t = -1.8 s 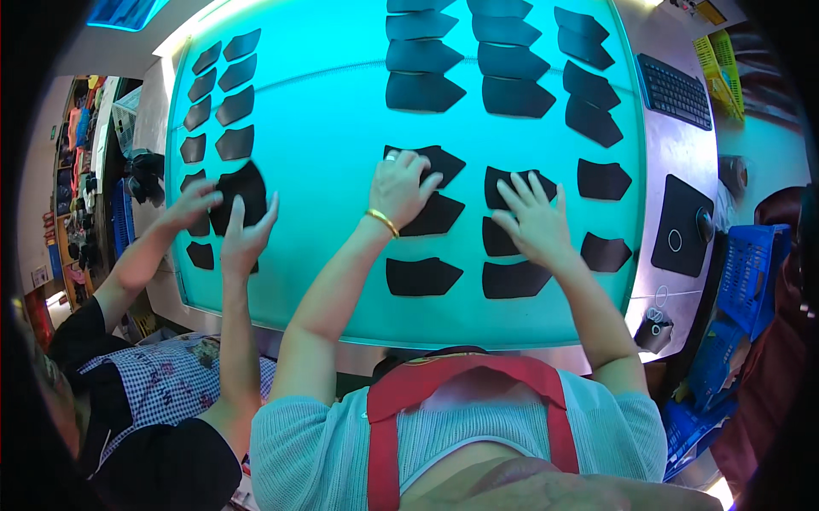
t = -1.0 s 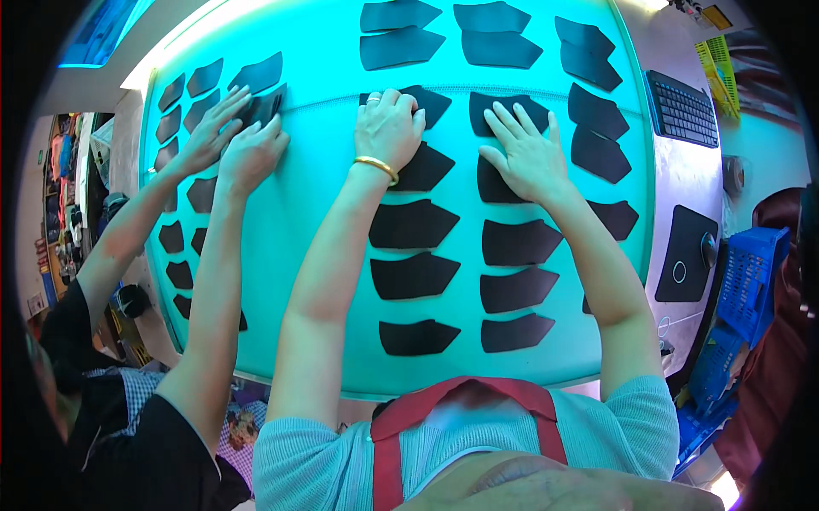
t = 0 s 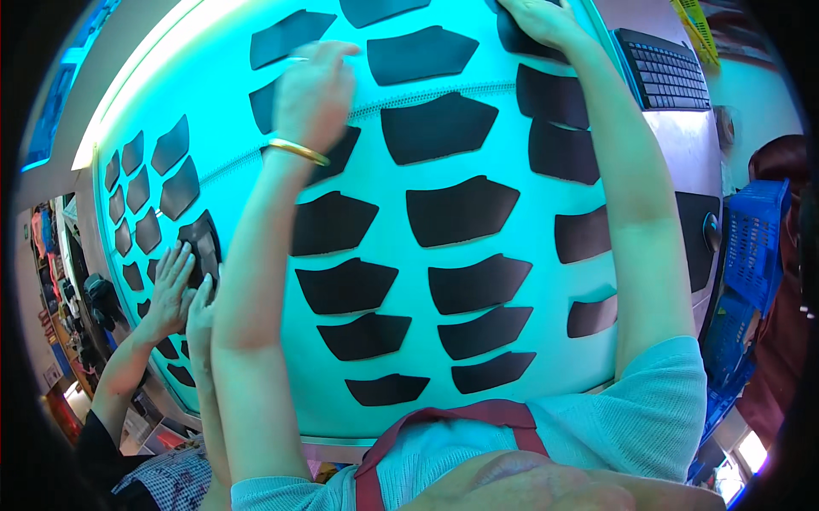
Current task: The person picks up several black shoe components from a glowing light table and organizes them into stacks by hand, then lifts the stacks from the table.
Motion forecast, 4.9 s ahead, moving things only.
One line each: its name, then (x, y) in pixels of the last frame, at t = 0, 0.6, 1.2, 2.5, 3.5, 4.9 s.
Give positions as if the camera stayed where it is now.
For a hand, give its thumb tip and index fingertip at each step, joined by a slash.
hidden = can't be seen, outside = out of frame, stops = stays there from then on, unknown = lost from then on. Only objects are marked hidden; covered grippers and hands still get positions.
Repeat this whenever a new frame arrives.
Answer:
black shoe piece: (530, 36) (514, 42) stops
black shoe piece: (562, 152) (562, 152) (558, 172) stops
left hand: (348, 69)/(353, 56) (408, 69)/(399, 53) (476, 216)/(478, 191) (496, 363)/(495, 351) (446, 413)/(440, 409) (469, 384)/(443, 400)
right hand: outside (537, 59)/(529, 33) (532, 224)/(531, 174) unknown

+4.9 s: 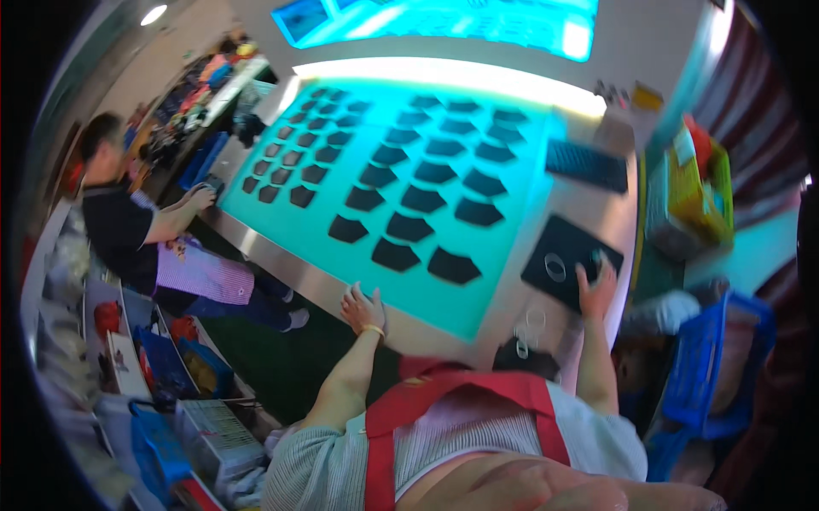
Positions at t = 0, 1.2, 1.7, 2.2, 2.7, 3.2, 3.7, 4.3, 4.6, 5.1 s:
stack of black shoe pieces: hidden hidden hidden (322, 262) (322, 262) (322, 262) (322, 262) (310, 261) (306, 283) (312, 279)
right hand: (579, 267)/(602, 252) (593, 258)/(614, 246) (594, 259)/(616, 250) (598, 253)/(618, 246) (600, 245)/(620, 239) (600, 251)/(619, 247) (602, 255)/(622, 250) (605, 256)/(622, 251) (606, 253)/(623, 247) (599, 255)/(619, 248)

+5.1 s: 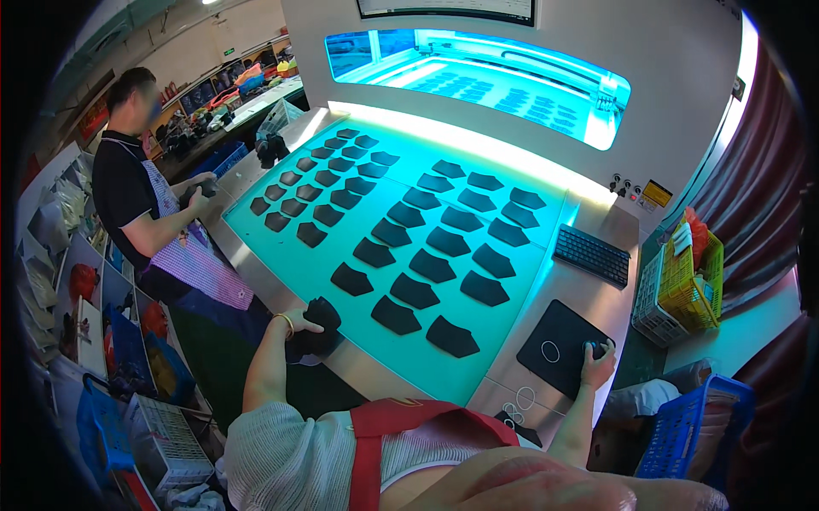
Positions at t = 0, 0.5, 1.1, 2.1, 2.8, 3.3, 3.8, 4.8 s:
stack of black shoe pieces: (319, 324) (358, 366) (379, 379) stops
left hand: (323, 331)/(316, 312) (354, 380)/(345, 349) (366, 392)/(359, 365) stops

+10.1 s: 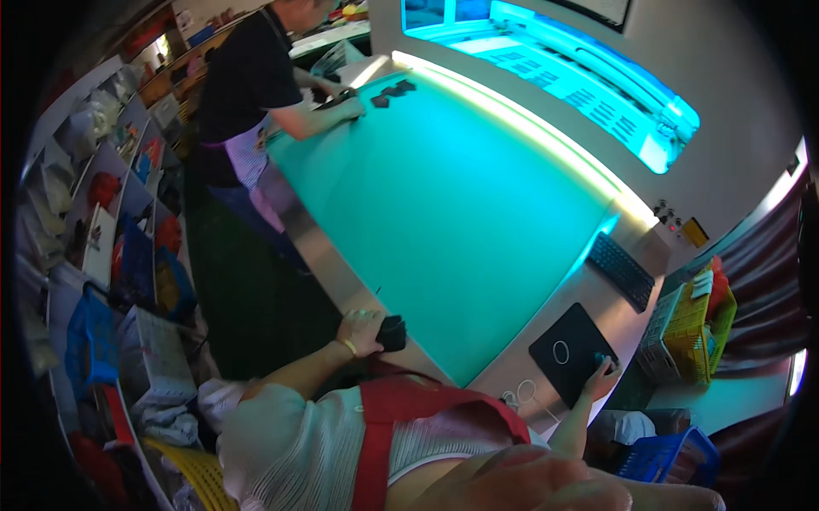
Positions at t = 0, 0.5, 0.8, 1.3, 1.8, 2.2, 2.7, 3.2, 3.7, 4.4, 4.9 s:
stack of black shoe pieces: (390, 333) (397, 332) (356, 288) (365, 198) (374, 213) (376, 217) (378, 234) (407, 228) (432, 211) (493, 151) (491, 159)
left hand: (381, 349)/(379, 318) (375, 338)/(408, 330) (345, 305)/(373, 298) (362, 193)/(379, 191) (370, 229)/(383, 200) (362, 234)/(377, 198) (365, 247)/(381, 213) (395, 244)/(411, 221) (419, 213)/(439, 201) (494, 147)/(508, 134) (486, 159)/(502, 143)
right hand: (606, 357)/(616, 359) (437, 318)/(424, 285) (361, 280)/(364, 257) (391, 207)/(398, 213) (372, 198)/(377, 190) (377, 398)/(382, 388) (388, 296)/(393, 298) (401, 217)/(412, 210) (441, 204)/(452, 205) (522, 139)/(527, 147) (501, 145)/(508, 151)

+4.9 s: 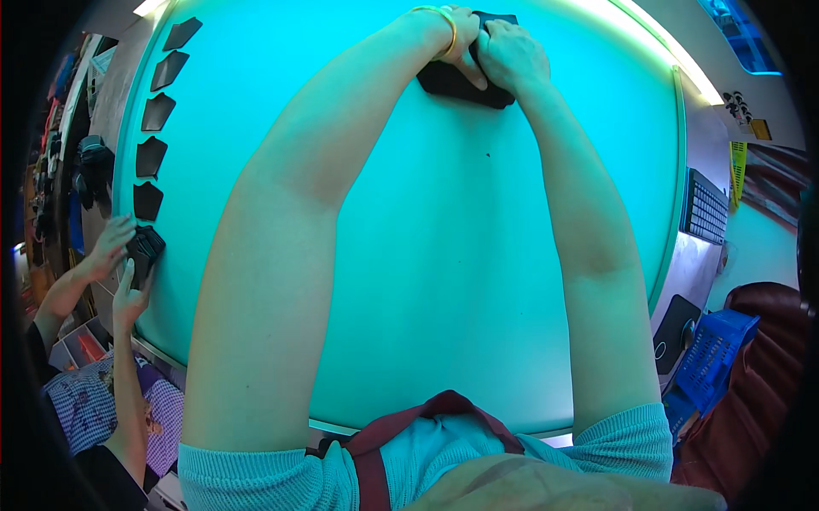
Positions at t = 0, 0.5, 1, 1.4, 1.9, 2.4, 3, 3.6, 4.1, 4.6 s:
stack of black shoe pieces: (470, 70) (453, 194) (415, 392) (518, 319) (548, 314) (567, 79) (538, 228) (477, 392) (639, 147) (607, 137)
left hand: (468, 82)/(473, 22) (461, 234)/(466, 132) (419, 399)/(416, 374) (517, 322)/(523, 276) (524, 319)/(553, 298) (564, 97)/(574, 46) (513, 256)/(540, 188) (459, 399)/(472, 381) (496, 382)/(512, 351) (490, 382)/(507, 354)
right hand: (479, 32)/(488, 32) (469, 167)/(481, 133) (417, 379)/(423, 371) (530, 277)/(537, 280) (545, 318)/(562, 297) (591, 58)/(586, 60) (547, 222)/(555, 194) (473, 408)/(491, 383) (647, 151)/(651, 130) (609, 131)/(620, 108)

